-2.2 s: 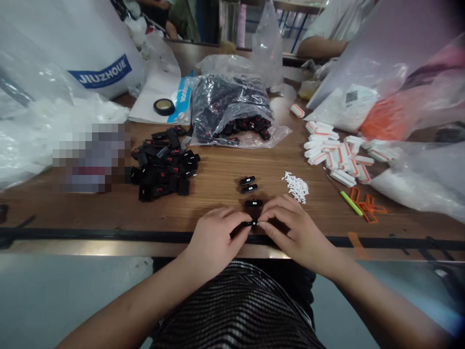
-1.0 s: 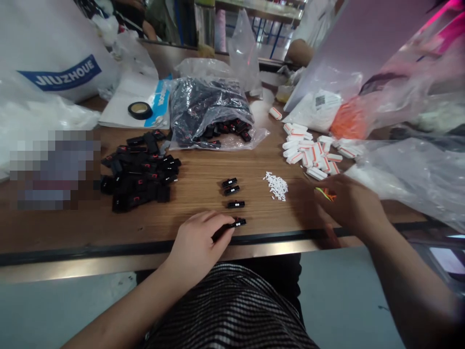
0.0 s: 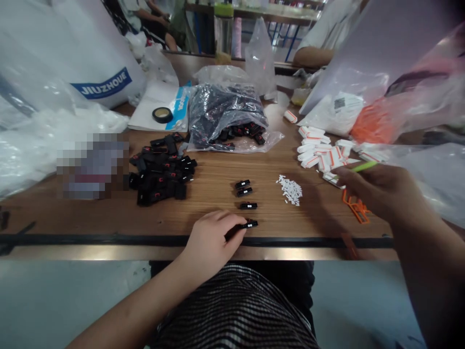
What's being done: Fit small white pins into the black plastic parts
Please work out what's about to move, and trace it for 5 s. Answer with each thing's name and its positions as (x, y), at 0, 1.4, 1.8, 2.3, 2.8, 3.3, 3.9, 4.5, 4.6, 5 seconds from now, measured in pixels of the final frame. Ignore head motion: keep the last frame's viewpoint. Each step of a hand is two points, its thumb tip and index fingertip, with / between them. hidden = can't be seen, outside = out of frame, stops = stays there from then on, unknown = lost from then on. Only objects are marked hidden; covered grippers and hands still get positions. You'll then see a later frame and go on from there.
green-handled pick tool: (360, 169) (286, 211) (287, 212) (288, 214) (294, 205) (296, 196) (288, 196) (282, 197) (279, 200) (281, 201)
left hand: (241, 229)/(247, 226) (242, 229)/(247, 225) (242, 229)/(246, 225) (242, 229)/(246, 225) (240, 229)/(245, 225) (236, 217)/(240, 209) (243, 211)/(248, 204) stops
right hand: (332, 171)/(336, 182) (270, 211)/(269, 221) (274, 209)/(272, 220) (272, 211)/(270, 221) (281, 204)/(277, 215) (282, 187)/(278, 199) (278, 186)/(273, 199) (273, 190)/(268, 202) (273, 192)/(268, 204) (274, 194)/(267, 206)

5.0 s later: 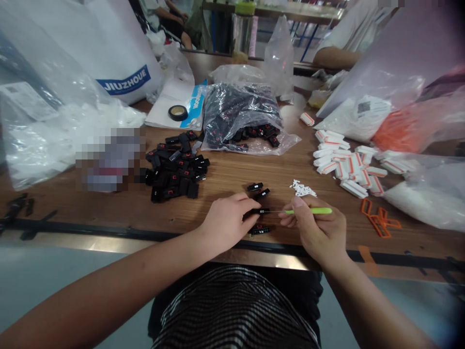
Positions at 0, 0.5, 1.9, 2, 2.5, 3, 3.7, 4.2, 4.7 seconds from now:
green-handled pick tool: (309, 211) (309, 212) (308, 212) (305, 210) (308, 184) (316, 192) (303, 196) stops
left hand: (256, 215)/(261, 209) (256, 216)/(261, 209) (256, 216)/(261, 209) (256, 216)/(261, 209) (256, 204)/(258, 203) stops
right hand: (292, 201)/(283, 212) (290, 204)/(284, 215) (291, 202)/(284, 214) (287, 204)/(282, 215) (295, 174)/(290, 187) (297, 181)/(288, 195) (289, 185)/(281, 198) stops

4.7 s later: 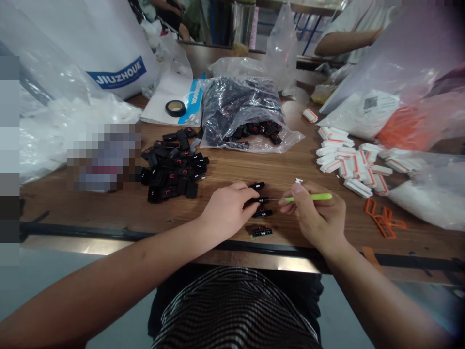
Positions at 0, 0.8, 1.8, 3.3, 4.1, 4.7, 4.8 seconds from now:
green-handled pick tool: (309, 198) (313, 202) (321, 188) (296, 178) (303, 180) (304, 181) (299, 182)
left hand: (257, 203)/(260, 200) (257, 204)/(260, 200) (261, 208)/(261, 200) (254, 191)/(260, 187) stops
right hand: (293, 186)/(285, 199) (296, 190)/(288, 203) (302, 176)/(292, 190) (281, 170)/(276, 183) (289, 167)/(281, 182) (290, 168)/(280, 184) (286, 169)/(278, 184)

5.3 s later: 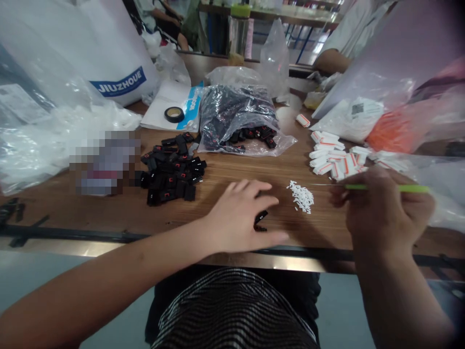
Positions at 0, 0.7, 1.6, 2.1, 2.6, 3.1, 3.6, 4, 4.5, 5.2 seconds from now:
green-handled pick tool: (381, 188) hidden hidden hidden hidden hidden hidden (347, 208) stops
black plastic part: hidden hidden (244, 153) (248, 198) (255, 213) (255, 211) (256, 211) (257, 211) (252, 210) (251, 210)
small white pin: hidden hidden hidden hidden hidden hidden (315, 202) (270, 210) (258, 209) (256, 210)
left hand: (279, 233)/(275, 202) (230, 166)/(229, 170) (238, 154)/(245, 153) (257, 204)/(255, 201) (258, 216)/(264, 213) (253, 217)/(256, 208) (252, 217)/(255, 212) stops
right hand: (368, 167)/(347, 180) (324, 211)/(326, 201) (332, 206)/(329, 205) (320, 206)/(318, 208) (321, 204)/(321, 208) (318, 204)/(317, 207) (320, 204)/(321, 209) (279, 210)/(279, 213) (263, 211)/(263, 214) (262, 212)/(260, 213)

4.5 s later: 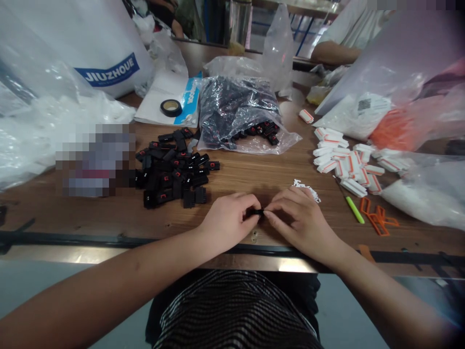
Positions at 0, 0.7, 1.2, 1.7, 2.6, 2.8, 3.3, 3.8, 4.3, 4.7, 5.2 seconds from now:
right hand: (268, 213)/(268, 216) (268, 214)/(264, 214) (281, 206)/(273, 203) (303, 180)/(300, 181) (304, 179)/(303, 182) (307, 176)/(311, 183) (308, 177)/(304, 178) unknown

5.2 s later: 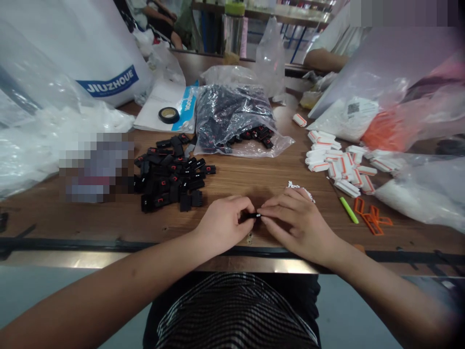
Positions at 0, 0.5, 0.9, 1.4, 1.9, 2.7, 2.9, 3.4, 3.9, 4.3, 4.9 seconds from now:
black plastic part: (252, 215) (257, 216) (258, 219) (259, 229) stops
handful of black plastic parts: hidden hidden (247, 139) (252, 168) (259, 163) (264, 163) stops
black plastic part: hidden hidden hidden hidden (253, 176) (251, 192) (251, 193) (252, 202) (252, 202) (247, 198) (247, 201)
left hand: (252, 219)/(253, 218) (251, 221)/(252, 220) (252, 224)/(254, 222) (252, 233)/(255, 231) (250, 176)/(246, 172) (256, 186)/(254, 185) (254, 183)/(253, 188) (254, 206)/(254, 203) (251, 205)/(258, 199) stops
right hand: (268, 219)/(261, 215) (250, 133)/(248, 124) (243, 137)/(243, 129) (257, 159)/(243, 155) (261, 182)/(261, 179) (252, 197)/(258, 194) (259, 196)/(258, 197) (312, 192)/(308, 194) (306, 195)/(301, 198) (326, 194)/(323, 198) (317, 204)/(314, 205)

